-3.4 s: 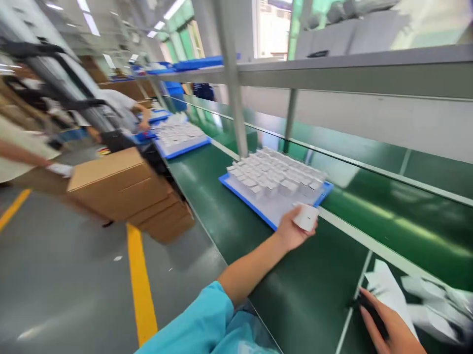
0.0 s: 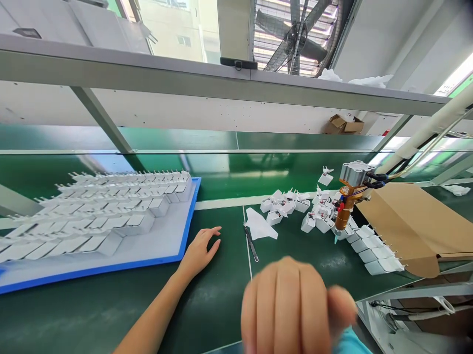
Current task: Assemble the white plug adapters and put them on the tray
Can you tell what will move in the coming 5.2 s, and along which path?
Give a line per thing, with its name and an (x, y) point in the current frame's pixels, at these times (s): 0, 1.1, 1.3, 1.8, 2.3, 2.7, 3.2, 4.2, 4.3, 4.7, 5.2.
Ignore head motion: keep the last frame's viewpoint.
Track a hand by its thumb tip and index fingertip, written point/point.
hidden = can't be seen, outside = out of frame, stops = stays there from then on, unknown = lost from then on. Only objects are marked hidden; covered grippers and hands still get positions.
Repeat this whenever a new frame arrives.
orange glue dispenser gun: (347, 197) (347, 197) (347, 197) (347, 197) (347, 197) (323, 195) (273, 182) (276, 189) stops
white plug adapter: (325, 177) (309, 178) (294, 171) (230, 234) (231, 246) (233, 248) (232, 255) (232, 251) (232, 252) (235, 252) (237, 253)
left hand: (217, 239)/(221, 229) (221, 240)/(229, 232) (222, 240)/(229, 232) (213, 238)/(214, 225) (236, 257)/(227, 226) (238, 251)/(234, 226) (238, 265)/(237, 251) (238, 260)/(236, 249) (238, 261)/(236, 249) (240, 264)/(239, 249) (242, 264)/(239, 251)
right hand: (307, 257)/(254, 303) (306, 175)/(311, 173) (290, 168)/(295, 165) (233, 236)/(228, 212) (345, 224)/(365, 217) (308, 205)/(316, 195) (250, 198)/(260, 191) (234, 220)/(258, 209) (234, 220)/(258, 210) (244, 215)/(259, 204) (239, 218)/(259, 209)

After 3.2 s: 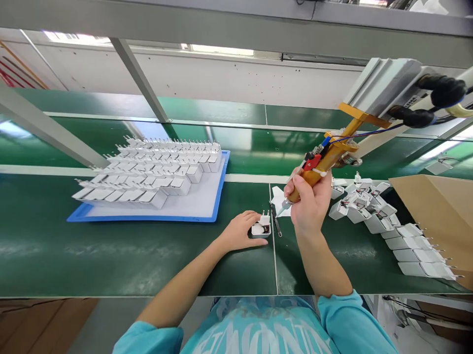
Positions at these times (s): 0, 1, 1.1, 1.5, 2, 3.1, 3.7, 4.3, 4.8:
orange glue dispenser gun: (329, 159) (335, 167) (335, 167) (337, 169) (337, 168) (339, 171) (337, 169) (339, 164) (351, 175)
white plug adapter: (261, 227) (267, 225) (267, 225) (269, 226) (270, 227) (280, 230) (279, 229) (279, 225) (269, 220)
left hand: (264, 236)/(263, 224) (268, 233)/(266, 223) (268, 234)/(266, 223) (270, 237)/(268, 223) (271, 237)/(268, 225) (288, 239)/(278, 228) (289, 238)/(279, 224) (285, 235)/(275, 225) (273, 227)/(268, 218)
right hand: (295, 174)/(306, 168) (278, 195)/(305, 188) (279, 195)/(305, 189) (287, 192)/(306, 182) (283, 195)/(304, 188) (286, 194)/(307, 170) (287, 192)/(309, 168) (296, 188)/(308, 178) (321, 187)/(330, 176)

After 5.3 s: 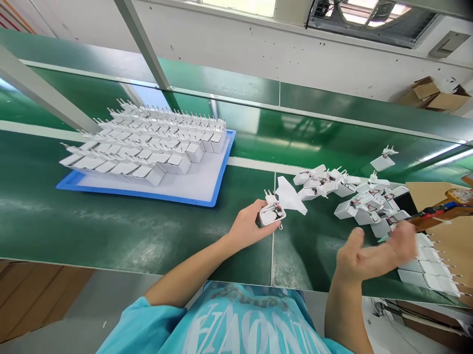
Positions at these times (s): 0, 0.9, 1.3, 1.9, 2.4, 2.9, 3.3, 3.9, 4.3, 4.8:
white plug adapter: (271, 213) (275, 218) (276, 220) (279, 227) (278, 229) (277, 231) (278, 236) (279, 237) (280, 236) (273, 235)
left hand: (277, 223)/(270, 212) (274, 223)/(276, 214) (278, 226)/(274, 223) (280, 237)/(277, 228) (279, 237)/(277, 229) (278, 237)/(276, 231) (282, 246)/(283, 236) (284, 247)/(282, 237) (283, 248)/(282, 235) (279, 237)/(273, 232)
right hand: (347, 227)/(392, 220) (277, 229)/(269, 220) (275, 234)/(267, 223) (275, 242)/(268, 230) (274, 242)/(268, 236) (277, 243)/(272, 237) (279, 253)/(273, 242) (276, 253)/(274, 244) (283, 250)/(279, 240) (312, 202)/(310, 197)

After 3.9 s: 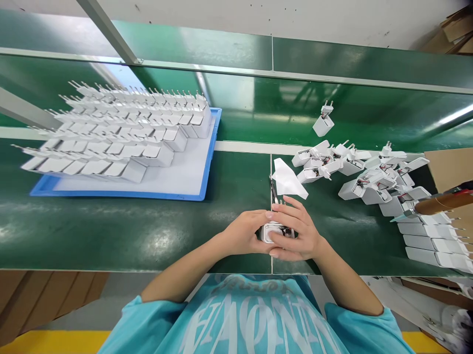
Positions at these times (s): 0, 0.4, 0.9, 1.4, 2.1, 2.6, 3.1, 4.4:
orange glue dispenser gun: (452, 202) (452, 202) (452, 202) (452, 202) (452, 202) (452, 202) (452, 202) (441, 119)
white plug adapter: (276, 231) (276, 230) (268, 231) (234, 175) (236, 183) (240, 183) (240, 185) (224, 180)
white plug adapter: (323, 123) (323, 123) (323, 123) (323, 123) (256, 130) (256, 170) (261, 168) (261, 168)
left hand: (281, 241)/(279, 229) (280, 242)/(279, 226) (273, 234)/(268, 225) (243, 185)/(239, 170) (244, 178)/(244, 176) (242, 183)/(247, 167) (250, 187)/(247, 180) (227, 176)/(222, 160)
right hand: (271, 251)/(270, 240) (278, 248)/(274, 236) (313, 189)/(310, 184) (306, 133)/(320, 105) (267, 134)/(268, 110) (266, 173)/(270, 146) (451, 216)/outside (349, 157)/(352, 156)

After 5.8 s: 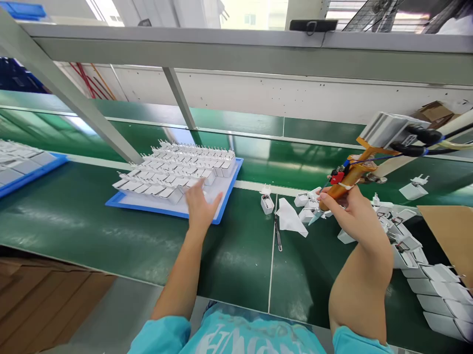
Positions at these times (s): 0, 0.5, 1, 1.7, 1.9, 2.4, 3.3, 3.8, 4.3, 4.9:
orange glue dispenser gun: (353, 177) (352, 175) (343, 169) (332, 176) (330, 179) (330, 184) (329, 185) (331, 187) (334, 192) (334, 185)
white plug adapter: (267, 203) (258, 204) (259, 214) (272, 226) (271, 228) (271, 234) (272, 234) (279, 244) (280, 247) (273, 230)
left hand: (224, 195)/(207, 180) (260, 215)/(255, 187) (260, 224)/(261, 208) (273, 235)/(274, 223) (273, 239)/(275, 225) (272, 242)/(274, 230) (275, 244)/(274, 231) (283, 253)/(281, 241) (288, 259)/(281, 242) (277, 240)/(269, 233)
right hand: (321, 194)/(326, 194) (320, 195)/(325, 197) (309, 191)/(313, 185) (295, 196)/(304, 191) (283, 198)/(303, 195) (283, 201)/(300, 199) (284, 203)/(298, 200) (277, 207)/(294, 204) (285, 211)/(297, 199) (298, 204)/(302, 197)

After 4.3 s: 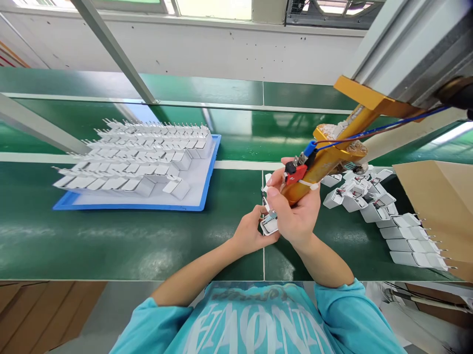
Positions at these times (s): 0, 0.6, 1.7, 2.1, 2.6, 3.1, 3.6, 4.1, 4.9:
orange glue dispenser gun: (325, 159) (328, 151) (327, 145) (325, 143) (319, 143) (325, 146) (324, 142) stops
white plug adapter: (269, 223) (261, 208) (245, 200) (245, 201) (244, 203) (246, 200) (183, 186) (175, 184) (197, 149)
left hand: (278, 233)/(270, 218) (266, 217)/(257, 211) (250, 199)/(248, 192) (244, 202)/(251, 190) (249, 205)/(251, 198) (247, 203)/(246, 192) (194, 188)/(187, 180) (170, 176)/(172, 168) (209, 157)/(196, 138)
right hand: (269, 189)/(283, 174) (283, 180)/(288, 170) (283, 168)/(294, 160) (282, 169)/(294, 163) (281, 167)/(291, 163) (283, 166)/(293, 161) stops

